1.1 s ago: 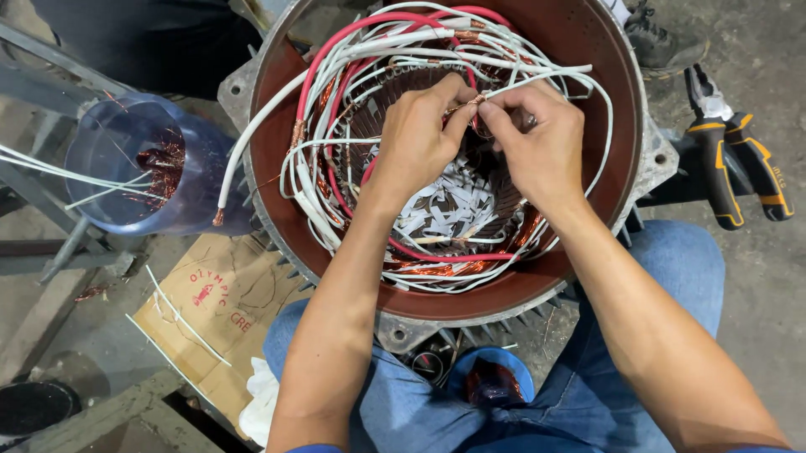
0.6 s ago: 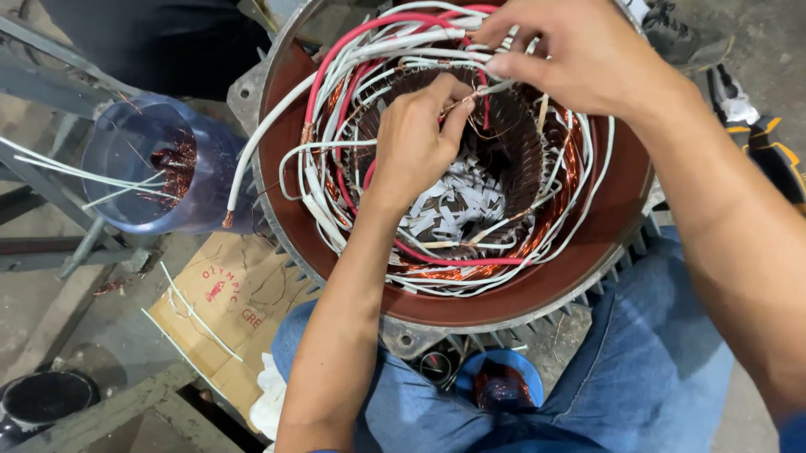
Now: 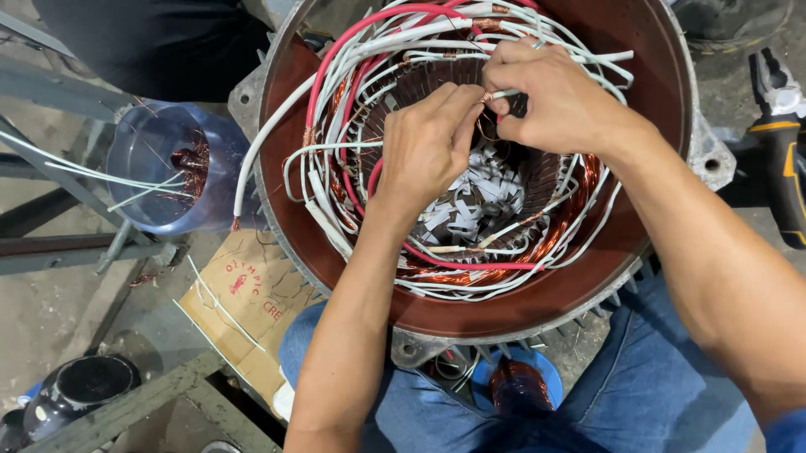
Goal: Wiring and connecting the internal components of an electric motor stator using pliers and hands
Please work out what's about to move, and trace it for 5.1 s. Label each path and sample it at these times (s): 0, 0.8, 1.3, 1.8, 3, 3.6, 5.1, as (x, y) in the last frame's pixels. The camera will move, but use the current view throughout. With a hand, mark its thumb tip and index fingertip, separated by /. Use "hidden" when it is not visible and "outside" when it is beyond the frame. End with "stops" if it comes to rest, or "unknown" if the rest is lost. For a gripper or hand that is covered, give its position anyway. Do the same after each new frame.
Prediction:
white-sleeved lead wires with copper ends: (501, 94) (494, 91) (492, 81) (492, 81) (497, 83) stops
thin copper binding wire: (486, 108) (484, 109) (474, 107) (473, 96) (471, 106) (477, 113) (476, 105)
right hand: (507, 125)/(504, 106) (497, 76)/(515, 84) (479, 108)/(484, 88) (484, 93)/(487, 99) (503, 131)/(498, 83) (490, 107)/(483, 94) (480, 138)/(468, 84)

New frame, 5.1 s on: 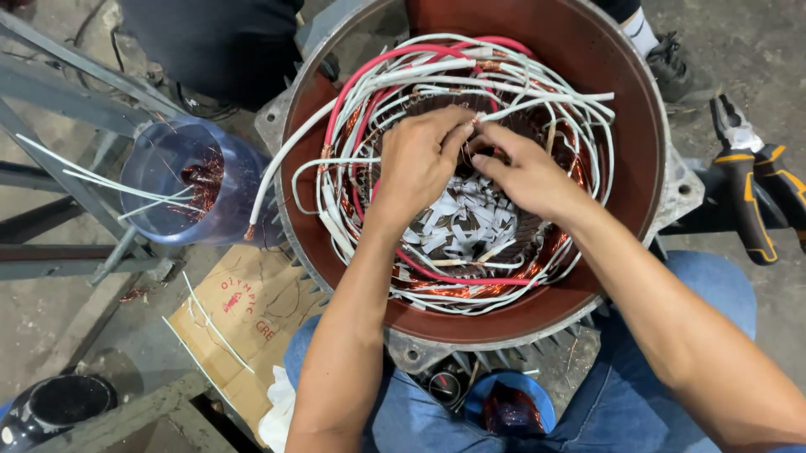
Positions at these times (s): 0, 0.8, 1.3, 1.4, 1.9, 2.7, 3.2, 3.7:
thin copper binding wire: (477, 131) (473, 96) (483, 102) (476, 110) (489, 102) (473, 136) (475, 106) (474, 104)
left hand: (470, 124)/(477, 118) (467, 127)/(467, 129) (468, 124)/(474, 121) (469, 126)/(476, 118) (469, 128)/(472, 127) (467, 126)/(478, 118) (474, 134)/(471, 141) (465, 123)/(469, 127)
right hand: (480, 160)/(470, 113) (464, 71)/(475, 69) (541, 104)/(524, 99) (500, 156)/(486, 121) (487, 91)/(504, 89) (484, 160)/(468, 134) (477, 80)/(478, 85) (511, 143)/(487, 127)

